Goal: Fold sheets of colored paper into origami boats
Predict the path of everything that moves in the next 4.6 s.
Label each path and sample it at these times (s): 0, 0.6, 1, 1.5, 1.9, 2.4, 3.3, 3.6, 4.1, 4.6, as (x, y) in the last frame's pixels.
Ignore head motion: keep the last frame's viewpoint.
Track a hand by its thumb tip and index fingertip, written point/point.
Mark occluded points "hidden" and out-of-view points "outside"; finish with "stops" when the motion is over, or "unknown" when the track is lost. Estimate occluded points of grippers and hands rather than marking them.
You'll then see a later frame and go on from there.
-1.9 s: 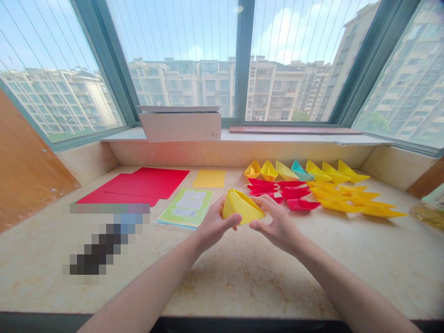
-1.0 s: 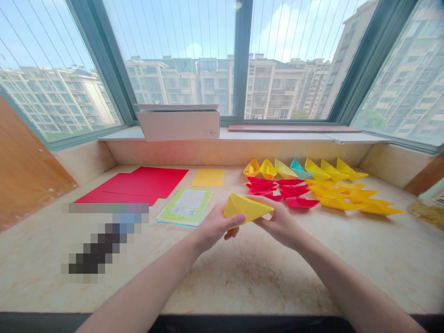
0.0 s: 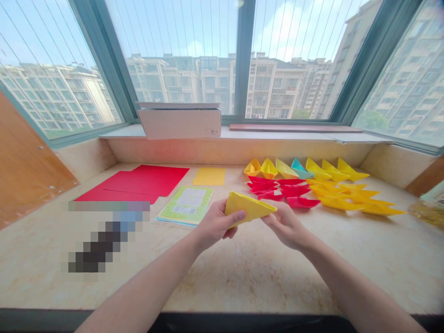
yellow folded paper boat: (246, 207) (244, 207) (241, 204) (241, 205) (241, 207) (241, 207) (240, 210) (240, 211) (244, 217) (240, 211)
left hand: (247, 210)/(244, 211) (244, 209)/(246, 211) (241, 205)/(244, 206) (244, 214)/(234, 184) (245, 215)/(248, 213) (241, 213)/(245, 210) (239, 214)/(244, 213) (240, 214)/(244, 214) (244, 218)/(243, 210) (242, 213)/(234, 187)
right hand: (259, 213)/(249, 215) (258, 211)/(248, 199) (258, 214)/(257, 205) (259, 217)/(259, 213) (258, 215)/(259, 216) (257, 210)/(259, 216) (254, 212)/(252, 224) (256, 210)/(259, 228) (256, 222)/(263, 233) (258, 211)/(257, 230)

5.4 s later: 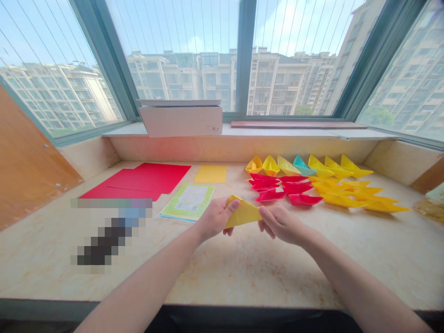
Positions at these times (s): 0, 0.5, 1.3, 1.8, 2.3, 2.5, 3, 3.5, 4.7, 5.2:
yellow folded paper boat: (242, 212) (253, 214) (239, 198) (240, 200) (240, 205) (239, 206) (234, 191) (233, 191) (253, 181) (250, 181)
left hand: (241, 201)/(241, 213) (247, 207)/(246, 228) (245, 206)/(251, 209) (249, 213)/(256, 212) (249, 212)/(253, 214) (251, 210)/(253, 207) (233, 193)/(232, 180) (233, 192)/(229, 181) (234, 198)/(234, 184) (233, 196)/(237, 183)
right hand: (259, 210)/(264, 235) (268, 189)/(261, 201) (265, 200)/(261, 187) (268, 194)/(254, 199) (267, 200)/(253, 195) (267, 206)/(254, 200) (251, 223)/(240, 202) (252, 211)/(250, 186) (275, 187)/(265, 181) (272, 192)/(265, 184)

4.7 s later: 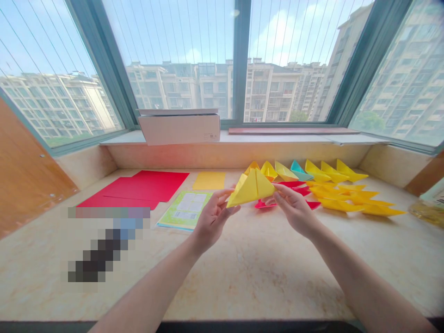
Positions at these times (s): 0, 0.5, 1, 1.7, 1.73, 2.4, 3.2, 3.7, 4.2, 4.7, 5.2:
yellow folded paper boat: (252, 188) (249, 188) (256, 197) (255, 197) (255, 197) (255, 197) (248, 208) (245, 220) (245, 219) (242, 213) (243, 202)
left hand: (233, 205)/(233, 191) (232, 204)/(236, 190) (236, 209)/(245, 214) (236, 211)/(241, 193) (236, 210)/(242, 193) (235, 206)/(245, 207) (246, 215)/(243, 212) (243, 206)/(244, 215) (244, 208)/(243, 215) (240, 206)/(239, 210) (237, 202)/(233, 196)
right hand: (273, 194)/(263, 188) (271, 198)/(263, 191) (265, 206)/(261, 204) (266, 208)/(261, 205) (266, 208)/(261, 206) (264, 208)/(259, 202) (256, 212)/(250, 207) (259, 224)/(247, 210) (259, 221)/(248, 213) (257, 217)/(245, 207) (255, 207)/(251, 195)

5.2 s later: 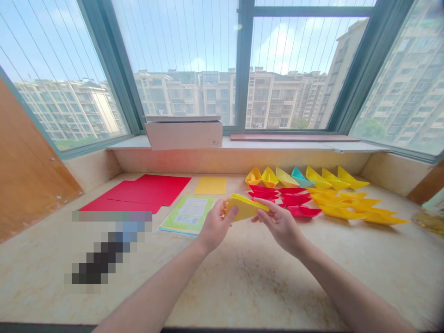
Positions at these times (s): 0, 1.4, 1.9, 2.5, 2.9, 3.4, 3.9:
yellow folded paper boat: (245, 207) (248, 216) (242, 219) (249, 237) (253, 237) (251, 223) (246, 218)
left hand: (238, 207)/(235, 201) (243, 221)/(251, 209) (254, 227)/(249, 211) (257, 233)/(254, 233) (258, 227)/(256, 230) (241, 211)/(240, 212) (237, 207)/(234, 208)
right hand: (256, 213)/(252, 201) (259, 217)/(252, 207) (255, 229)/(246, 206) (250, 224)/(253, 228) (255, 217)/(256, 226) (271, 204)/(271, 212) (249, 241)/(250, 204)

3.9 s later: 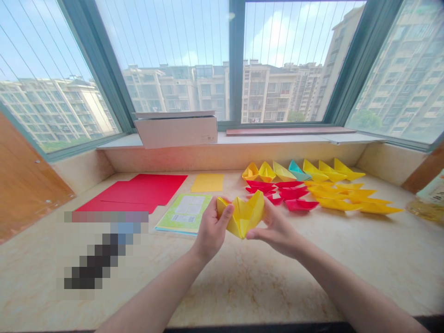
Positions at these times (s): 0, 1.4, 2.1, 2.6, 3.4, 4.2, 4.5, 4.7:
yellow folded paper boat: (243, 215) (250, 215) (237, 214) (238, 213) (241, 229) (248, 212) stops
left hand: (233, 204)/(230, 206) (246, 227)/(245, 213) (246, 225)/(247, 213) (245, 220)/(249, 215) (235, 209)/(245, 209) (245, 223)/(249, 200) (249, 230)/(258, 207) (245, 230)/(255, 205)
right hand: (246, 238)/(246, 201) (258, 220)/(262, 204) (248, 223)/(242, 221) (247, 216)/(252, 215) (242, 227)/(246, 240) (254, 208)/(241, 228) (251, 211)/(245, 222) (252, 208)/(245, 222)

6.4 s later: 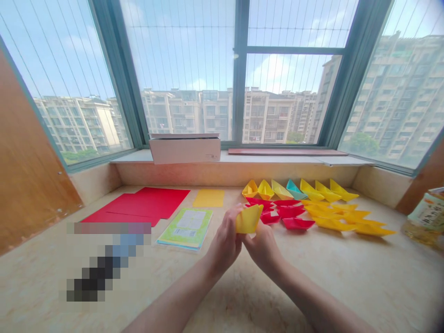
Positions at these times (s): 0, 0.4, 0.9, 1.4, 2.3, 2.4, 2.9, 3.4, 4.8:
yellow folded paper boat: (248, 219) (253, 230) (247, 229) (243, 227) (245, 234) (245, 235) (245, 235) (243, 239) (244, 219)
left hand: (240, 230)/(244, 210) (240, 231)/(246, 215) (237, 234)/(237, 224) (233, 226)/(241, 221) (242, 232)/(246, 224) (244, 234)/(245, 221) (247, 239)/(243, 214) (238, 227)/(243, 225) (232, 218)/(242, 220)
right hand: (241, 230)/(238, 226) (248, 233)/(239, 227) (257, 236)/(251, 219) (258, 229)/(250, 224) (251, 226)/(248, 231) (250, 229)/(247, 232) (249, 227)/(249, 232) (249, 226)/(246, 221) (250, 226)/(250, 234)

